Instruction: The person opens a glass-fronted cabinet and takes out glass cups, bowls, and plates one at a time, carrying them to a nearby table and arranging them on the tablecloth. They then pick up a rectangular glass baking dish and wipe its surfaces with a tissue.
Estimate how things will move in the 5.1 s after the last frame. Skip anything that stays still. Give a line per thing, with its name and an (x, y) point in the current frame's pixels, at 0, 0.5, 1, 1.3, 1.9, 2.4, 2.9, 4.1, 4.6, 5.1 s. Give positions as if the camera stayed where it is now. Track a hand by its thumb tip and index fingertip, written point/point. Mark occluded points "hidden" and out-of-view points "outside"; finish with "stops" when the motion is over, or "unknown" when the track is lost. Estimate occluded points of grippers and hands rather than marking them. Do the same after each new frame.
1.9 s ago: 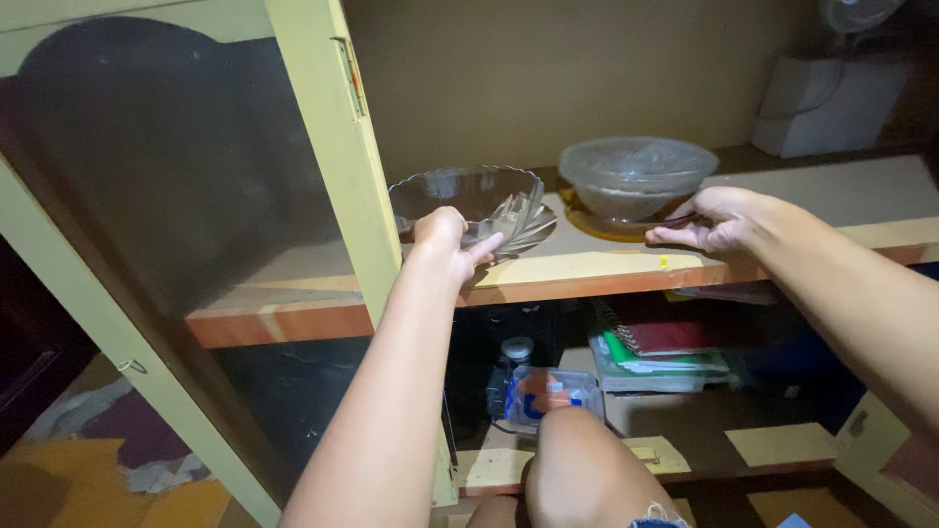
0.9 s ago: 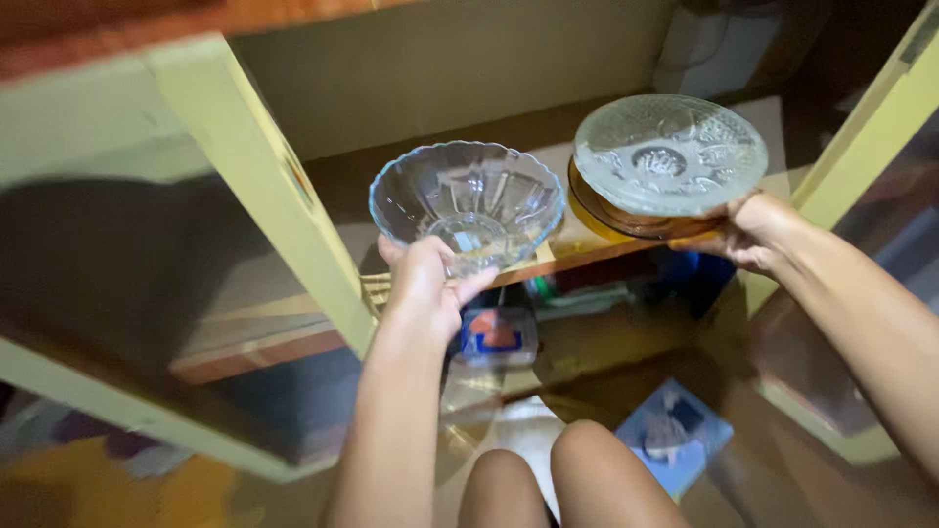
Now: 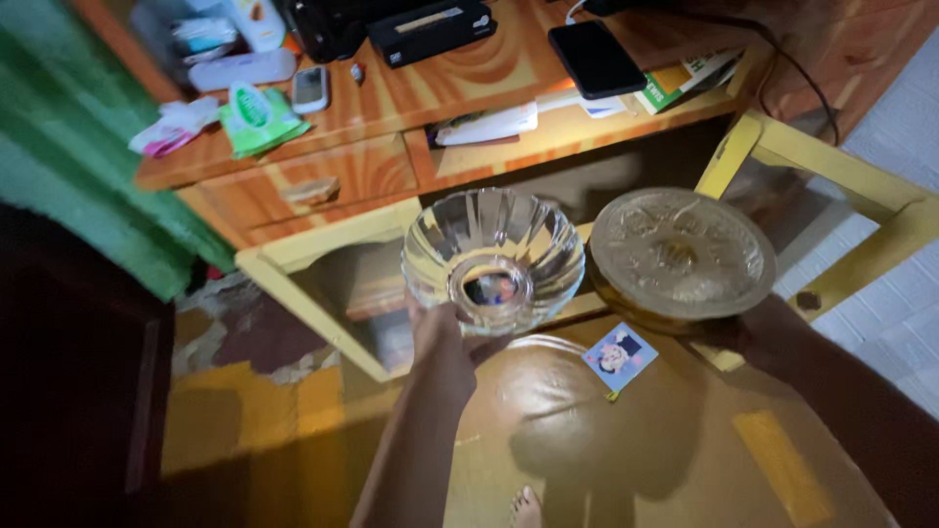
clear fluted glass bowl: (493, 261) (463, 346) outside outside hidden hidden hidden hidden hidden hidden
stacked patterned and amber glass bowls: (681, 261) (678, 289) (524, 394) (268, 519) outside outside outside outside stops
left hand: (466, 316)/(426, 273) (420, 396)/(375, 358) outside outside outside unknown
right hand: (712, 286)/(695, 289) (708, 281)/(681, 297) (569, 328)/(549, 332) (384, 384)/(374, 392) outside outside outside outside outside outside

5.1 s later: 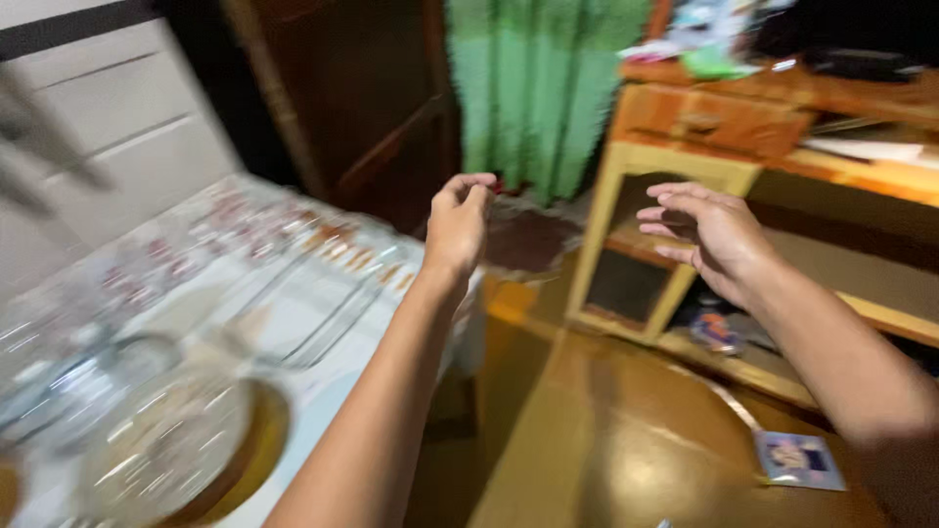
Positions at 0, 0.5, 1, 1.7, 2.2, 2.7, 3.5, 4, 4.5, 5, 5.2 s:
white tissue: (656, 48) (656, 48) (666, 49) (668, 32) (572, 88) (448, 177) (352, 221) (320, 226) (340, 274) (340, 265) (315, 263)
left hand: (480, 192)/(492, 186) (661, 133)/(667, 129) (688, 72)/(681, 68) (654, 40)/(663, 31) (565, 71)/(564, 78) (435, 181)/(419, 180) (320, 213)/(322, 217) (289, 217)/(300, 229) (299, 289)/(302, 292) (223, 354)/(186, 356) (202, 358)/(171, 358)
right hand: (669, 197)/(650, 193) (815, 147)/(795, 145) (770, 76)/(758, 75) (713, 15)/(700, 14) (578, 74)/(566, 78) (461, 165)/(453, 168) (338, 205)/(334, 210) (301, 218)/(293, 220) (331, 264)/(329, 271) (339, 260)/(336, 260) (328, 265)/(315, 255)

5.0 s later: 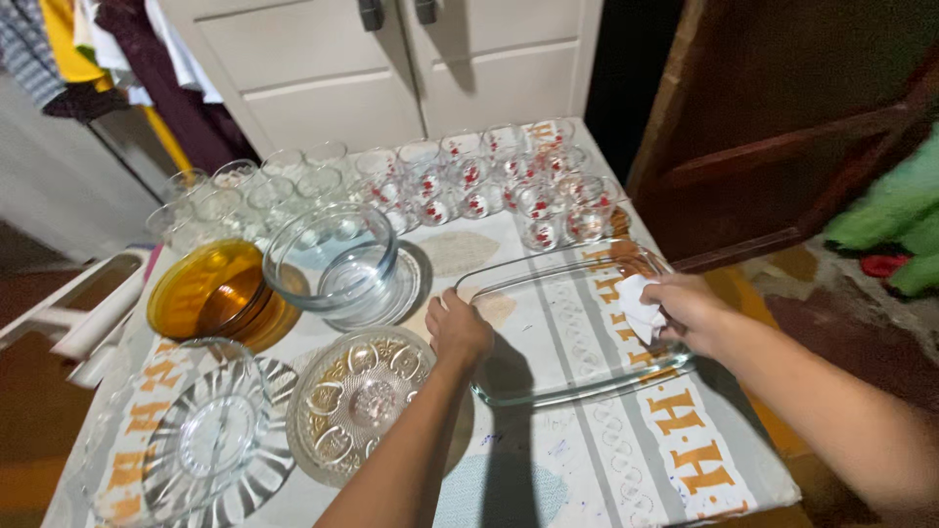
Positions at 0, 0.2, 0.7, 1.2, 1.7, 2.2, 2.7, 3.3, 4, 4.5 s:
white tissue: (640, 305) (616, 284) (547, 333) (547, 318) (572, 307) (554, 282) (503, 295) (482, 342) (577, 305) (611, 298)
left hand: (476, 313)/(452, 290) (460, 304)/(442, 282) (453, 306)/(444, 282) (452, 304)/(446, 282) (446, 312)/(450, 287) (444, 312)/(453, 290) (453, 319)/(453, 289) (455, 311)/(456, 279) (454, 306)/(457, 274) (453, 302)/(458, 276)
right hand: (643, 298)/(639, 290) (627, 293)/(621, 271) (581, 354)/(543, 344) (557, 325)/(554, 328) (591, 323)/(573, 319) (568, 293)/(548, 284) (517, 308)/(497, 309) (504, 355)/(474, 344) (593, 311)/(565, 305) (631, 307)/(607, 298)

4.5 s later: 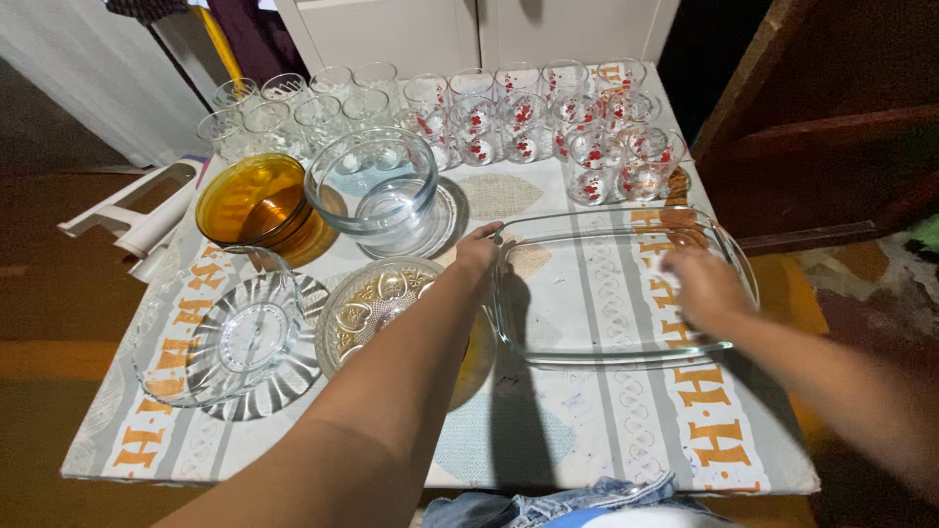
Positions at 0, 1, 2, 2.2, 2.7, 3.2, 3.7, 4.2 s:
white tissue: (669, 270) (520, 308) (602, 262) (563, 326) (662, 277) (538, 338) (635, 345) (622, 355)
right hand: (690, 282)/(664, 269) (535, 319)/(522, 317) (617, 269)/(592, 261) (592, 334)/(572, 338) (675, 274)/(677, 280) (563, 343)/(539, 346) (648, 346)/(633, 346) (649, 347)/(614, 353)

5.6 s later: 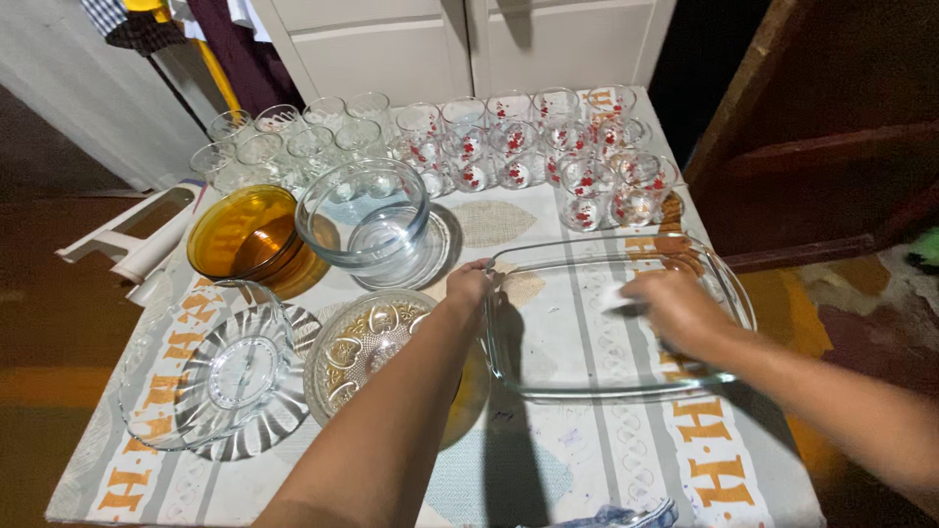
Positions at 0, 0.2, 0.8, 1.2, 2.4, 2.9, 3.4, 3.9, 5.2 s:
white tissue: (616, 299) (633, 291) (649, 271) (647, 324) (658, 281) (587, 325) (517, 370) (655, 367) (502, 290)
right hand: (652, 314)/(622, 303) (652, 301)/(631, 295) (678, 294)/(663, 277) (659, 334)/(644, 314) (682, 303)/(667, 307) (697, 360)/(695, 366) (548, 377)/(530, 375) (697, 384)/(669, 380) (520, 308)/(511, 307)

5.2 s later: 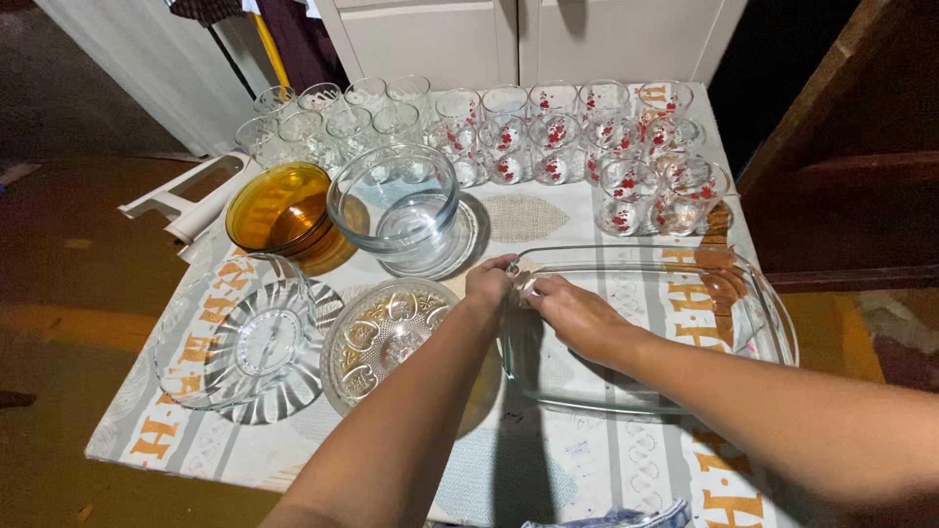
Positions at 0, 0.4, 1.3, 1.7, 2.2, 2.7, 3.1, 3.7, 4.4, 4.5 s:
white tissue: (528, 290) (689, 282) (547, 372) (553, 333) (580, 289) (682, 290) (712, 391) (694, 403) (866, 388) (876, 379)
left hand: (512, 271)/(518, 257) (512, 275)/(521, 261) (519, 268)/(526, 255) (521, 270)/(527, 258) (520, 274)/(526, 257) (519, 274)/(529, 258) (522, 275)/(529, 258) (531, 274)/(520, 249) (633, 393)/(647, 378) (639, 389)/(650, 368)
right hand: (545, 311)/(535, 308) (698, 309)/(680, 293) (565, 358)/(543, 357) (572, 352)/(558, 334) (580, 293)/(582, 288) (715, 308)/(686, 288) (754, 410)/(724, 399) (756, 445)/(692, 401) (887, 403)/(872, 373) (897, 395)/(885, 362)

